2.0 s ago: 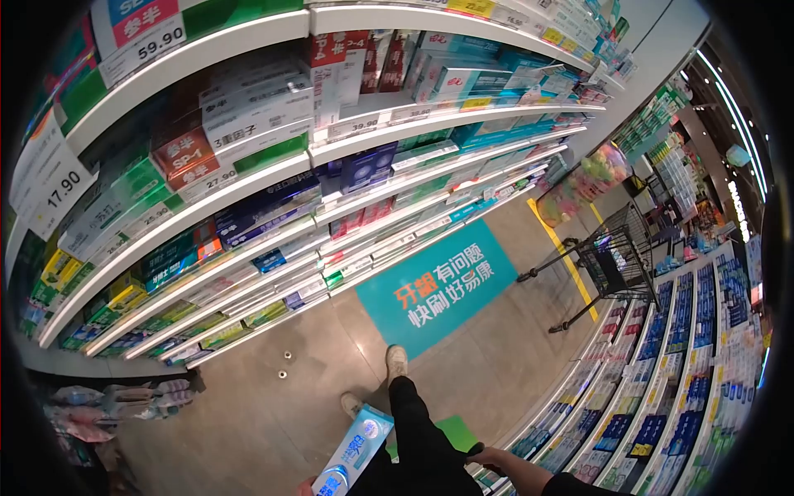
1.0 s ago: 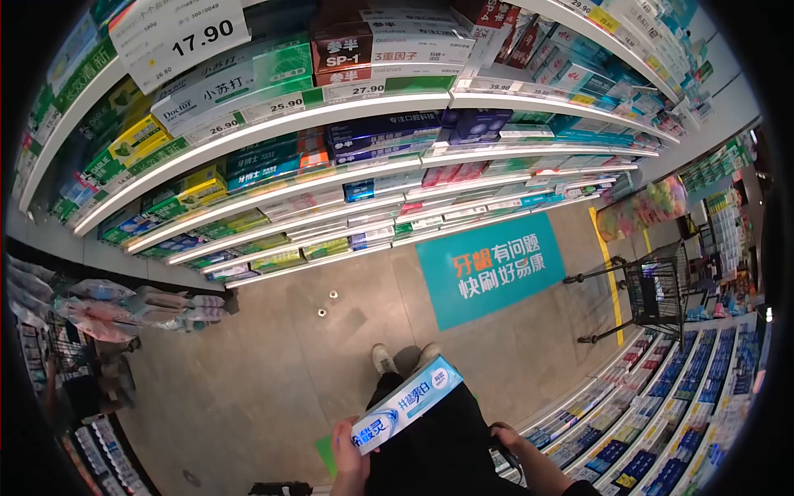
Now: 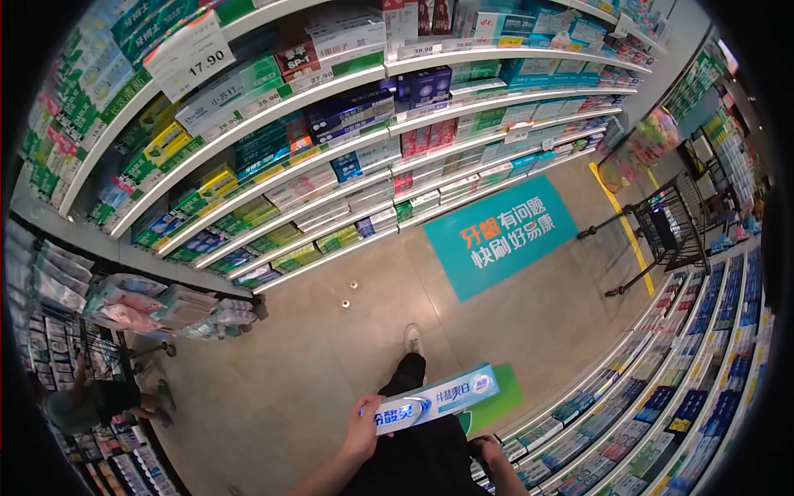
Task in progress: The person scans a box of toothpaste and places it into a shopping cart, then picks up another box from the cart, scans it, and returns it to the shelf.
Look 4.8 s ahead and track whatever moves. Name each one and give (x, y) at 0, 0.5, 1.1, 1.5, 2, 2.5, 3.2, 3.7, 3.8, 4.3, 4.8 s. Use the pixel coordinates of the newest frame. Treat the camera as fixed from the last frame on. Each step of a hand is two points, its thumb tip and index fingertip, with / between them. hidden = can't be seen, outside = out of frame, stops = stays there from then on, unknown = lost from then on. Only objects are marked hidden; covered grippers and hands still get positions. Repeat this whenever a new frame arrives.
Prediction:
blue and white toothpaste box: (434, 401) (396, 423) (292, 396) (265, 379) (247, 371) (259, 371) (363, 373) (498, 351) (509, 354) (513, 348) (553, 346)
black handheld barcode scanner: (478, 451) (461, 461) (408, 449) (378, 441) (387, 429) (388, 432) (393, 480) (434, 470) (449, 469) (436, 472) (380, 414)
left hand: (376, 398)/(383, 400) (337, 420)/(347, 421) (247, 387)/(257, 389) (226, 372)/(236, 373) (213, 365)/(223, 366) (218, 360)/(229, 365) (302, 328)/(316, 343) (442, 297)/(450, 312) (456, 304)/(463, 318) (479, 338)/(500, 310) (543, 314)/(568, 300)
right hand: (475, 443)/(474, 439) (459, 451)/(462, 446) (399, 442)/(415, 435) (361, 445)/(391, 428) (378, 438)/(402, 415) (379, 440)/(403, 416) (382, 478)/(409, 476) (425, 471)/(444, 468) (439, 470)/(455, 467) (448, 468)/(433, 473) (388, 408)/(374, 416)

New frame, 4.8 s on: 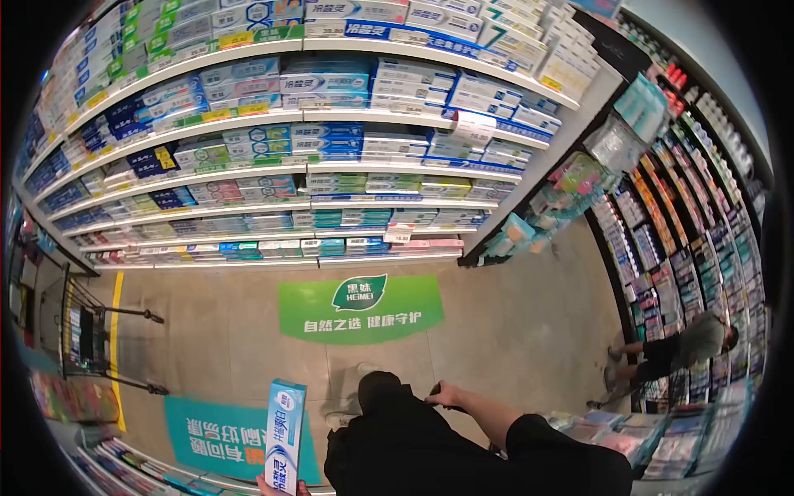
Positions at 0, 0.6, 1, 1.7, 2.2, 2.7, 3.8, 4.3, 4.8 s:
blue and white toothpaste box: (284, 439) (287, 432) (285, 431) (284, 434) (285, 434) (278, 434) (277, 442) (279, 450) (255, 472)
black handheld barcode scanner: (435, 393) (434, 397) (432, 394) (430, 394) (432, 392) (433, 390) (428, 394) (424, 397) (402, 404)
left hand: (295, 479)/(262, 471) (251, 467)/(262, 454) (251, 471)/(261, 458) (251, 473)/(258, 460) (246, 474)/(256, 464) (240, 476)/(249, 467) (245, 482)/(253, 471) (248, 491)/(257, 483) outside
right hand: (428, 400)/(440, 389) (430, 408)/(439, 412) (434, 405)/(444, 407) (435, 407)/(443, 407) (433, 405)/(439, 403) (436, 403)/(440, 402) (433, 408)/(440, 407) (428, 410)/(435, 409) (407, 416)/(415, 416)

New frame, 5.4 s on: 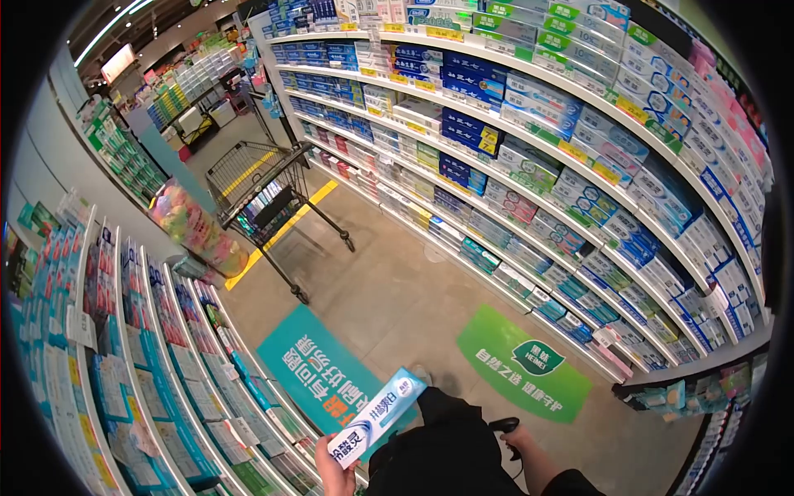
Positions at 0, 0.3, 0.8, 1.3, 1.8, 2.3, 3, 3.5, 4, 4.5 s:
blue and white toothpaste box: (376, 418) (346, 365) (314, 300) (287, 211) (327, 163) (328, 143) stops
black handheld barcode scanner: (504, 427) (481, 369) (444, 306) (394, 184) (396, 122) (407, 101) (418, 108) (406, 103) (383, 98) (388, 96)
left hand: (322, 438)/(336, 435) (294, 390)/(307, 387) (269, 313)/(279, 313) (251, 205)/(258, 209) (316, 161)/(319, 166) (319, 145)/(322, 152) stops
right hand: (502, 439)/(508, 442) (479, 385)/(487, 385) (441, 317)/(451, 317) (393, 195)/(398, 190) (390, 131)/(395, 126) (402, 109)/(407, 107) (412, 116)/(421, 111) (403, 112)/(406, 101) (386, 102)/(383, 92) (390, 101)/(389, 91)

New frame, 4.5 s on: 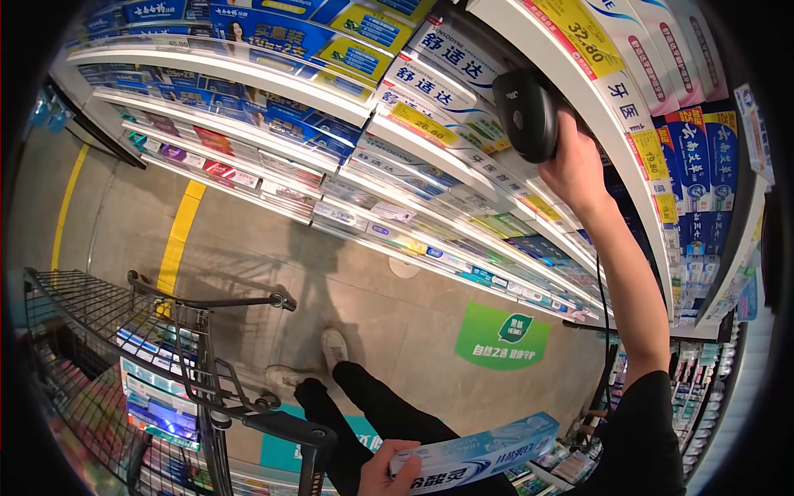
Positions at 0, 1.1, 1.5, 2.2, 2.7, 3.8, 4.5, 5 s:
blue and white toothpaste box: (476, 456) outside outside outside outside outside outside outside
black handheld barcode scanner: (526, 114) (530, 145) (524, 290) outside outside outside outside outside
left hand: (414, 457)/(418, 448) outside outside outside outside outside outside outside
right hand: (541, 147)/(552, 113) (555, 182)/(559, 130) (542, 321)/(542, 285) outside outside outside outside outside

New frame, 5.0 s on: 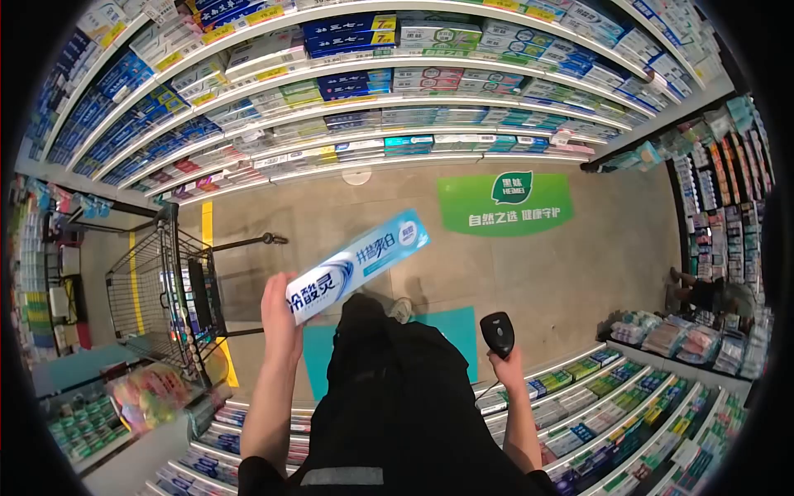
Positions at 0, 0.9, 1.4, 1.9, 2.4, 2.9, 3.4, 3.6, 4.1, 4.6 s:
blue and white toothpaste box: (356, 265) (482, 161) (467, 175) (485, 193) (465, 218) (459, 224) (441, 206) (447, 189) (463, 181) (529, 157)
black handheld barcode scanner: (498, 335) (558, 166) (513, 87) (467, 35) (464, 28) (463, 33) (523, 173) (535, 195) (563, 272) (586, 258)
left hand: (278, 277)/(296, 276) (422, 142)/(433, 154) (417, 170)/(420, 177) (436, 200)/(441, 207) (411, 222)/(420, 225) (406, 228)/(412, 232) (393, 205)/(399, 212) (395, 181)/(401, 190) (412, 161)/(415, 170) (492, 134)/(495, 145)
right hand: (489, 354)/(491, 347) (545, 178)/(543, 171) (521, 98)/(520, 79) (475, 39)/(467, 25) (463, 29)/(461, 25) (474, 44)/(468, 30) (540, 178)/(536, 171) (548, 205)/(546, 199) (561, 284)/(561, 286) (582, 271)/(582, 273)

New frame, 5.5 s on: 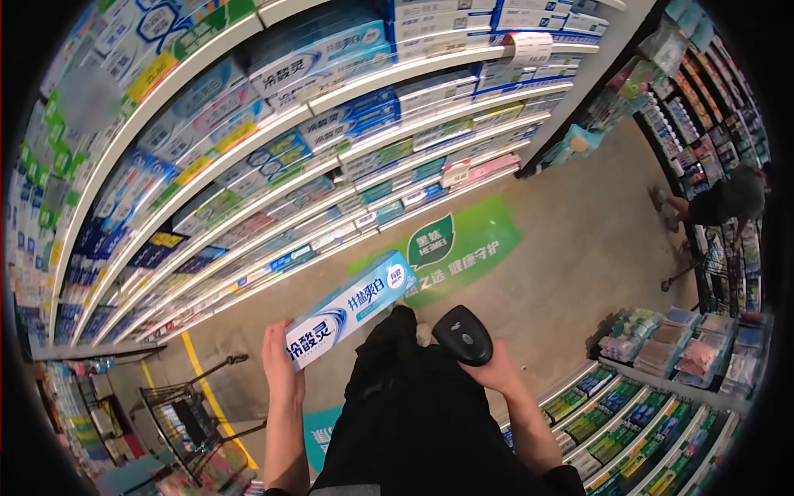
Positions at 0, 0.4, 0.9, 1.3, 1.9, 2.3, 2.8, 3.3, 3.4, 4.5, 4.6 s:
blue and white toothpaste box: (351, 309) (354, 238) (321, 142) (312, 134) (307, 117) (305, 102) (312, 46) (321, 39) stops
black handheld barcode scanner: (463, 336) (461, 267) (417, 131) (392, 108) (382, 108) (384, 95) (396, 66) (393, 56) (394, 54) (378, 41) (377, 39)
left hand: (274, 325)/(291, 322) (272, 246)/(291, 247) (235, 162)/(254, 163) (231, 153)/(247, 153) (229, 156)/(241, 156) (219, 152)/(223, 159) (240, 82)/(232, 84) (251, 71)/(231, 71) (252, 69)/(230, 69) (257, 71)/(233, 66) (259, 70)/(235, 65)
right hand: (459, 359)/(461, 340) (451, 292)/(455, 272) (421, 150)/(408, 116) (403, 114)/(380, 97) (380, 111)/(361, 104) (380, 94)/(364, 89) (388, 64)/(376, 51) (384, 57)/(375, 37) (384, 57)/(375, 36) (371, 51)/(364, 25) (369, 45)/(366, 23)

